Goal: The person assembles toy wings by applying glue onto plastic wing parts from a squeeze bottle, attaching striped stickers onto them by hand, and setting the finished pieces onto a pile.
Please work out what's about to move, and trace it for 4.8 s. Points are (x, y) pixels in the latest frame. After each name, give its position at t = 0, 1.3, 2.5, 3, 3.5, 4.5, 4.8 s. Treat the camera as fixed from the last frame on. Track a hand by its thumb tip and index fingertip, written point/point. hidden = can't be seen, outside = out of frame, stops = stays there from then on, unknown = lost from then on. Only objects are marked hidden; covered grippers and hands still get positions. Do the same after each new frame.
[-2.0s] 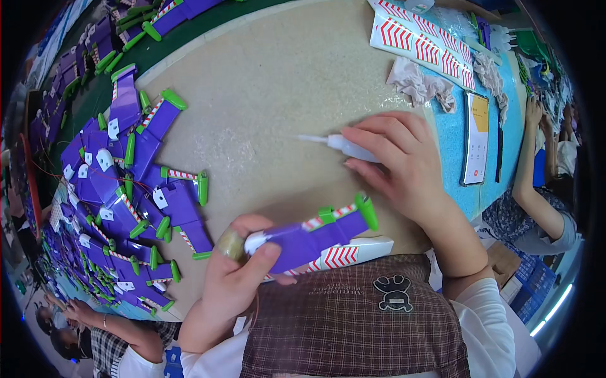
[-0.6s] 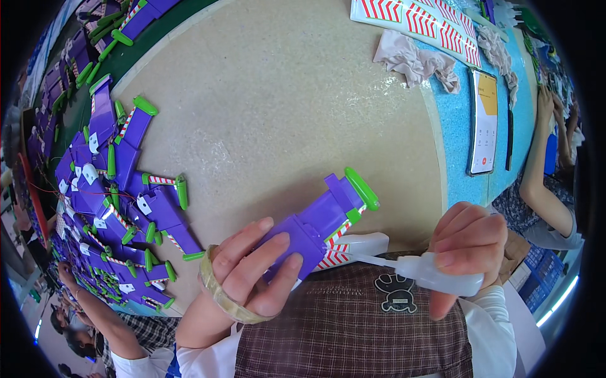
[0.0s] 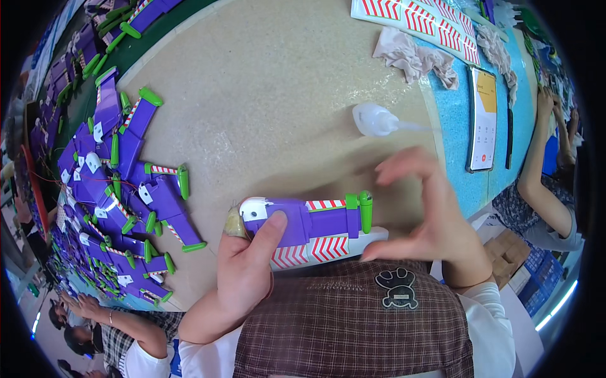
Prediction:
purple toy wing: (303, 219) (289, 206) (336, 268) (331, 265) (290, 239) hidden hidden
purple toy wing: hidden hidden hidden hidden hidden (270, 178) (303, 244)
striped sticker backing sheet: (327, 249) (324, 240) (300, 253) stops
red chevron sticker: hidden (341, 244) (342, 245) (333, 233) (300, 249) hidden hidden
left hand: (275, 217)/(284, 206) (275, 213)/(257, 191) (346, 280)/(341, 238) (303, 249)/(312, 219) (327, 270)/(285, 193) (304, 171)/(229, 116) (262, 257)/(251, 206)
right hand: (371, 229)/(390, 169) (364, 263)/(365, 251) (359, 237)/(362, 231) (378, 272)/(372, 233) (329, 237)/(324, 229) (313, 240)/(305, 181) (321, 260)/(316, 240)

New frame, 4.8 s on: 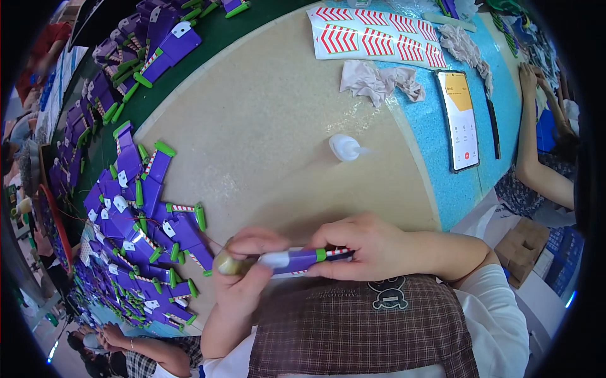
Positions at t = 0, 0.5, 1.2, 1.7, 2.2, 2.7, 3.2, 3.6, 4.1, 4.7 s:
white glue squeeze bottle: (345, 147) (362, 164) (398, 260) (399, 262) (356, 149) (330, 142) stops
purple toy wing: (301, 259) (287, 236) (303, 238) (302, 233) (292, 234) (317, 244) (257, 235) (287, 233) (287, 226) (311, 251)
striped sticker backing sheet: (294, 272) (294, 272) (294, 272) (294, 272) (294, 272) (294, 272) (294, 272) (308, 253) (312, 257) (333, 266)
red chevron sticker: (303, 258) (303, 258) (303, 258) (303, 258) (303, 258) (303, 258) (303, 258) (311, 252) (315, 257) (356, 260)
left hand: (266, 269)/(256, 232) (236, 224)/(247, 208) (267, 246)/(269, 232) (286, 261)/(287, 259) (275, 241)/(267, 229) (289, 239)/(293, 228) (251, 241)/(231, 222) (264, 243)/(254, 218) (276, 234)/(257, 216) (302, 256)/(288, 232)
right hand: (320, 272)/(314, 255) (353, 187)/(351, 146) (382, 294)/(391, 249) (386, 302)/(394, 253) (361, 166)/(361, 126) (337, 260)/(323, 223) (339, 257)/(336, 224) (334, 254)/(325, 237) (336, 256)/(323, 243) (363, 265)/(357, 258)

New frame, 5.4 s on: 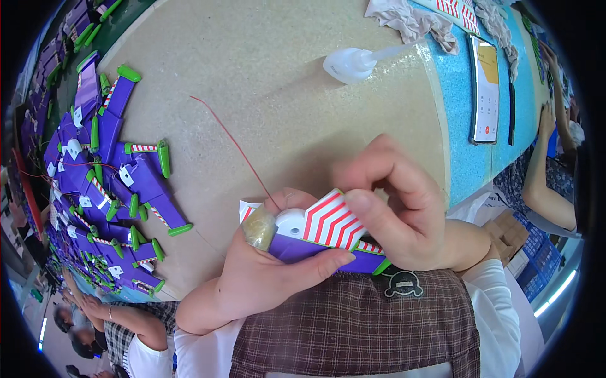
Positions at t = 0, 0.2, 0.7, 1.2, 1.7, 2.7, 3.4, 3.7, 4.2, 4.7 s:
white glue squeeze bottle: (348, 65) (348, 65) (348, 65) (348, 65) (348, 65) (410, 156) (427, 233) (441, 238) (386, 96) (369, 87)
purple toy wing: (322, 248) (320, 240) (262, 207) outside outside hidden hidden hidden hidden hidden
purple toy wing: hidden hidden hidden hidden (196, 10) (281, 189) (297, 192) (300, 185) (288, 188) (316, 220)
striped sticker backing sheet: (252, 211) (252, 211) (252, 211) (297, 220) (290, 213) (333, 226) (333, 226) (333, 226) (333, 226) (343, 224)
red chevron sticker: (333, 222) (311, 203) (280, 222) hidden hidden hidden hidden hidden hidden hidden
left hand: (339, 255)/(325, 208) (279, 221)/(285, 193) (278, 228)/(236, 163) unknown
right hand: (366, 201)/(354, 169) (397, 227)/(370, 154) (299, 225)/(298, 219) (293, 201)/(291, 193) (301, 210)/(290, 159) (394, 183)/(399, 118) (400, 276)/(425, 217) (412, 289)/(442, 226) (385, 121)/(400, 63) (340, 243)/(325, 201)

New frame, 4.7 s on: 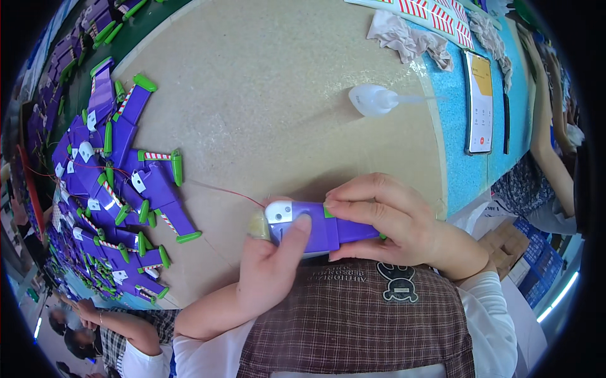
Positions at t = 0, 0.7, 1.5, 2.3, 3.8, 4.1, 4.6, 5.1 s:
white glue squeeze bottle: (373, 100) (373, 100) (373, 100) (373, 100) (373, 100) (373, 100) (373, 100) (417, 153)
purple toy wing: (322, 228) (236, 196) (326, 264) (315, 250) outside stops
purple toy wing: hidden hidden hidden hidden (166, 6) (279, 179) (291, 205) (293, 194)
striped sticker backing sheet: (348, 230) (359, 228) (397, 185) (397, 185) (502, 182) hidden hidden hidden
red chevron sticker: hidden (282, 255) (331, 234) (312, 213) hidden hidden hidden hidden
left hand: (301, 219)/(303, 204) (208, 202)/(196, 178) (329, 270)/(321, 224) (281, 227)/(288, 200) outside (245, 177)/(238, 160) (262, 211)/(249, 193) (262, 197)/(259, 179)
right hand: (345, 249)/(334, 207) (301, 258)/(286, 246) (354, 221)/(353, 205) (362, 259)/(360, 230) (506, 194)/(511, 186) (434, 238)/(440, 209) (337, 225)/(332, 192) (394, 169)/(377, 125)

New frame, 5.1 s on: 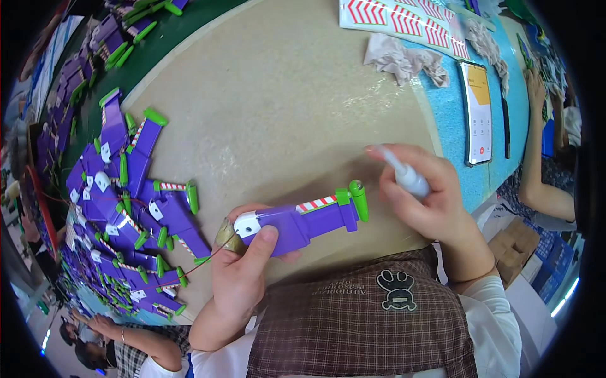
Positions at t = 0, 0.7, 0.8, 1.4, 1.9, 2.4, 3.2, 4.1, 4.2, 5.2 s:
white glue squeeze bottle: (411, 180) (423, 255) (421, 252) (416, 257) (355, 147) (332, 139) stops
purple toy wing: (299, 223) (311, 230) (309, 229) (311, 225) (302, 229) (322, 241) (284, 229) (265, 242) (264, 200) (296, 216)
striped sticker backing sheet: (407, 19) (407, 19) (407, 19) (407, 19) (407, 19) (407, 19) (391, 14) (402, 229) (309, 230) (314, 240)
left hand: (271, 228)/(268, 210) (282, 245)/(278, 220) (281, 244)/(277, 220) (292, 256)/(294, 253) (292, 240)/(277, 224) (313, 242)/(306, 224) (277, 232)/(261, 208) (220, 267)/(208, 220) (242, 220)/(232, 199) (281, 227)/(266, 205)
right hand: (391, 193)/(373, 155) (398, 289)/(420, 242) (396, 285)/(423, 237) (395, 290)/(415, 246) (375, 167)/(386, 124) (346, 262)/(338, 228) (409, 21)/outside (323, 249)/(311, 233) (342, 222)/(336, 207) (366, 231)/(362, 216)

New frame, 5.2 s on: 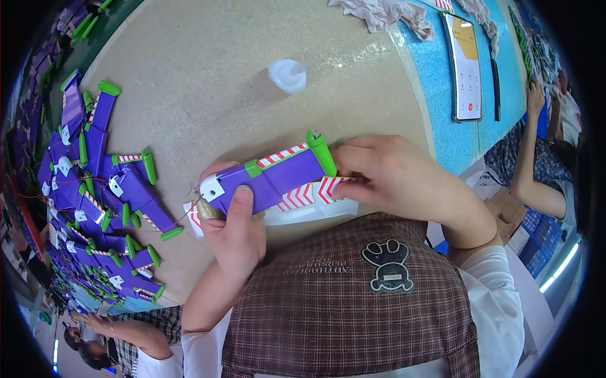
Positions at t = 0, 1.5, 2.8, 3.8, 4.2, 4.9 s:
purple toy wing: (267, 178) (270, 209) outside outside hidden hidden
purple toy wing: hidden hidden hidden (92, 26) (52, 100) (230, 213)
striped sticker backing sheet: (284, 201) (188, 230) (244, 217) (285, 232) stops
red chevron sticker: (331, 189) (293, 199) outside hidden hidden hidden
left hand: (244, 188)/(227, 164) (252, 230)/(236, 184) unknown
right hand: (343, 189)/(337, 173) (323, 269)/(330, 245) (276, 195)/(276, 186) outside unknown

